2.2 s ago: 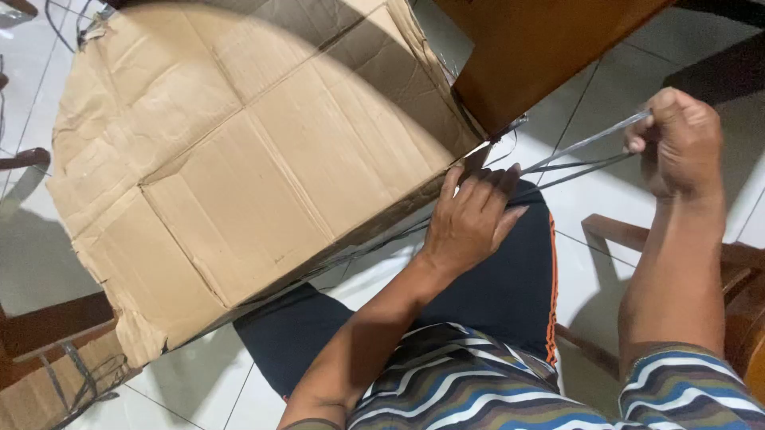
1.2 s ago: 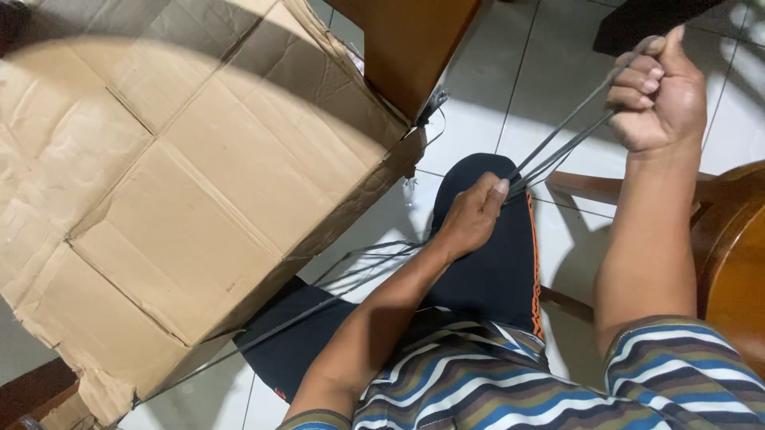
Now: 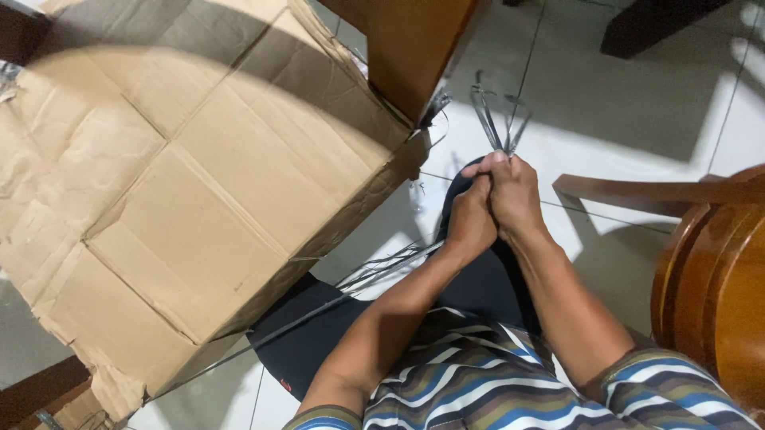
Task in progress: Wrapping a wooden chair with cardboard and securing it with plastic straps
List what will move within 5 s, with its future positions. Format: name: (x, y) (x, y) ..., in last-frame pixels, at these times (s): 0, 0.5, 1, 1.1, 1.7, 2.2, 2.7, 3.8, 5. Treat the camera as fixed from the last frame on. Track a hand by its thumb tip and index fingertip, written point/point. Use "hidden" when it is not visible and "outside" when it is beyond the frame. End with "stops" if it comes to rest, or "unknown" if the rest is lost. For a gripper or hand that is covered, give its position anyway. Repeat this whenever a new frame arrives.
dark grey plastic strap: (501, 143) (463, 164) (416, 133) (417, 130) (358, 33) (343, 53) (322, 69) (304, 115) (258, 132)
left hand: (501, 195)/(499, 187) (467, 182)/(448, 159) (327, 172)/(328, 158) (306, 148)/(303, 134) outside (267, 32)/(281, 25) (248, 78)/(247, 62) (216, 76)/(234, 90) (171, 123)/(186, 132)
right hand: (503, 156)/(482, 170) (473, 80)/(465, 106) (429, 69)/(429, 86) (430, 66)/(431, 83) (426, 61)/(427, 77) (428, 53)/(428, 70) (433, 47)/(433, 64) (523, 32)/(521, 18) (286, 96)/(289, 106)

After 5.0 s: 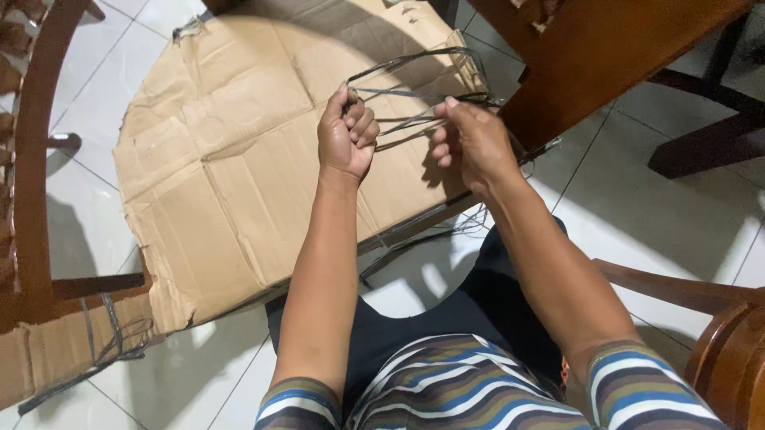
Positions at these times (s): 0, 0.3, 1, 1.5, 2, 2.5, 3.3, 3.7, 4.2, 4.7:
dark grey plastic strap: (406, 119) (398, 117) (360, 79) (358, 95) (364, 93) (365, 100) (329, 86) (313, 81) (298, 84) (308, 45)
left hand: (340, 83)/(350, 95) (337, 82)/(348, 93) (327, 77)/(340, 79) (323, 73)/(336, 66) (326, 80)/(329, 82) (300, 75)/(313, 87) (266, 93)/(280, 122) (233, 110)/(251, 120) (260, 105)/(289, 102) (283, 102)/(298, 128)
right hand: (451, 101)/(439, 111) (425, 129)/(417, 104) (348, 42)/(350, 49) (308, 29)/(319, 32) (333, 23)/(335, 29) (394, 117)/(393, 82) (393, 110)/(398, 96) (463, 18)/(448, 18) (297, 98)/(313, 108) (296, 53)/(277, 51)

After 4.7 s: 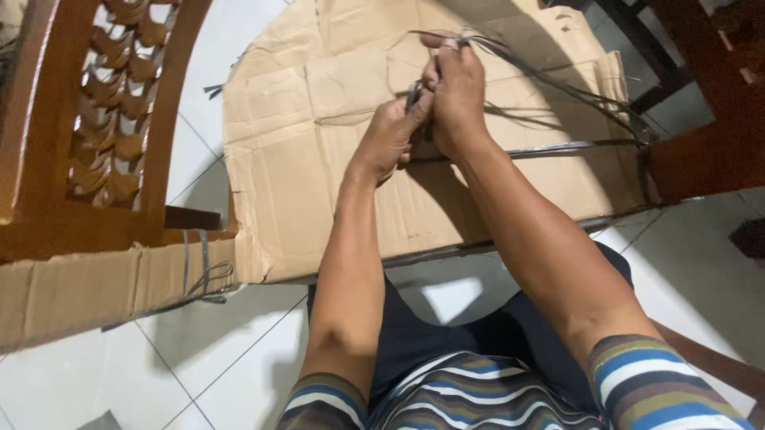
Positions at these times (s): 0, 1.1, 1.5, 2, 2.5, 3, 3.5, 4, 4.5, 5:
dark grey plastic strap: (466, 45) (413, 95) (386, 105) (379, 80) (384, 88) (386, 103) (381, 74) (396, 83) (385, 86) (386, 86)
left hand: (426, 96)/(421, 124) (396, 93)/(398, 101) (387, 101)/(393, 102) (366, 82)/(370, 102) (375, 83)/(381, 101) (396, 105)/(392, 118) (357, 82)/(363, 103) (376, 81)/(386, 94) (373, 88)/(379, 103) (361, 78)/(371, 101)
right hand: (445, 48)/(424, 40) (421, 37)/(408, 36) (402, 22)/(386, 39) (554, 35)/(553, 35) (458, 36)/(454, 10) (405, 34)/(392, 21) (531, 27)/(536, 30) outside/(413, 10) (424, 13)/(421, 28) (448, 69)/(443, 59)

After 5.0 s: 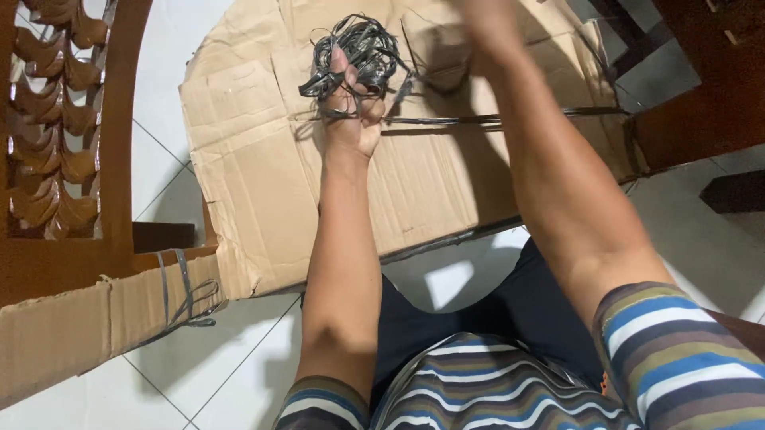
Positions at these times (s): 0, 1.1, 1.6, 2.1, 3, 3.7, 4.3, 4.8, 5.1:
dark grey plastic strap: (359, 62) (351, 44) (364, 69) (338, 51) (296, 75) (278, 88) (276, 92) (347, 133) (377, 141)
left hand: (330, 54)/(344, 81) (322, 38)/(349, 52) (331, 48)/(352, 48) (326, 44)/(341, 52) (253, 86)/(206, 53) (235, 190)/(268, 192) (267, 244)/(269, 268) (150, 243)/(170, 228) (148, 235)/(164, 214)
right hand: (424, 41)/(418, 30) outside outside/(373, 6) outside (360, 151)/(359, 164) (336, 207)/(337, 206) (280, 228)/(259, 219) (335, 217)/(340, 215) (348, 212)/(352, 211)

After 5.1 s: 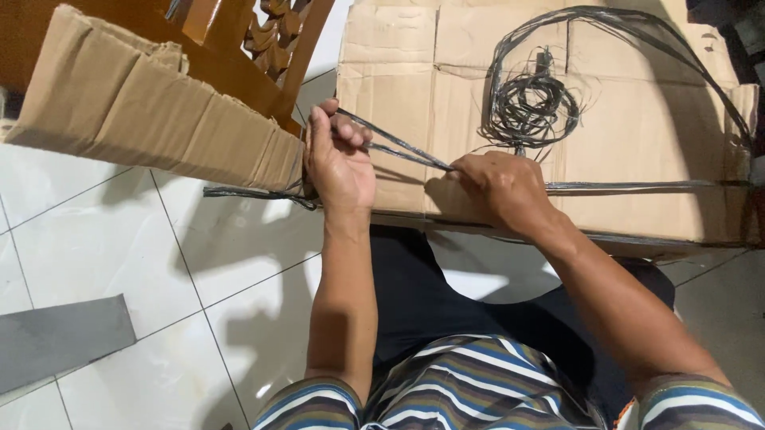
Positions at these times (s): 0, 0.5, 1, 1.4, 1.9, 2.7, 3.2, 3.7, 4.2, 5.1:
dark grey plastic strap: (528, 112) (537, 104) (538, 98) (529, 101) (528, 111) (549, 109) (554, 129) (495, 60) (486, 30) (409, 102)
left hand: (311, 110)/(329, 100) (353, 177)/(363, 162) (360, 226)/(371, 229) (362, 128)/(385, 133) (355, 112)/(375, 112) (302, 221)/(319, 226) (272, 264)/(280, 282) (322, 227)/(330, 202) (323, 223)/(328, 208) (356, 247)/(363, 239)
right hand: (456, 172)/(460, 173) (443, 132)/(438, 128) (428, 137)/(422, 132) (427, 139)/(426, 142) (417, 124)/(409, 131) (423, 176)/(430, 178) (436, 169)/(443, 186) (483, 65)/(473, 86) (417, 34)/(411, 52) (316, 130)/(316, 143)

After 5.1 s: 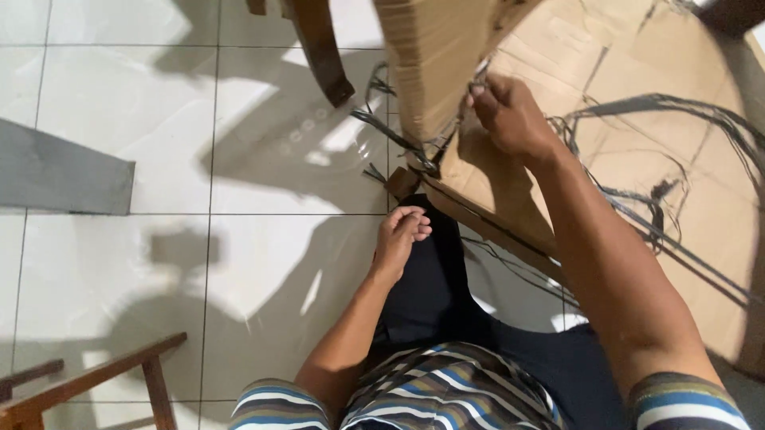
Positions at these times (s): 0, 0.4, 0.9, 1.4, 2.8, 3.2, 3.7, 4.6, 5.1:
dark grey plastic strap: (586, 112) (571, 123) (580, 128) (599, 134) (567, 152) (554, 153) (546, 152) (512, 70) (507, 79)
left hand: (416, 216)/(423, 212) (416, 216)/(419, 213) (402, 208)/(408, 214) (400, 132)/(372, 69) (339, 76)/(351, 88) (379, 88)/(376, 93) (373, 89)/(379, 90) (306, 119)/(294, 112) (257, 160)/(257, 164)
right hand: (474, 88)/(462, 101) (481, 98)/(478, 102) (494, 110)/(491, 114) (516, 119)/(510, 123) (517, 90)/(519, 98) (543, 38)/(537, 55) (530, 46)/(524, 61) (528, 75)/(532, 84) (536, 75)/(539, 84)

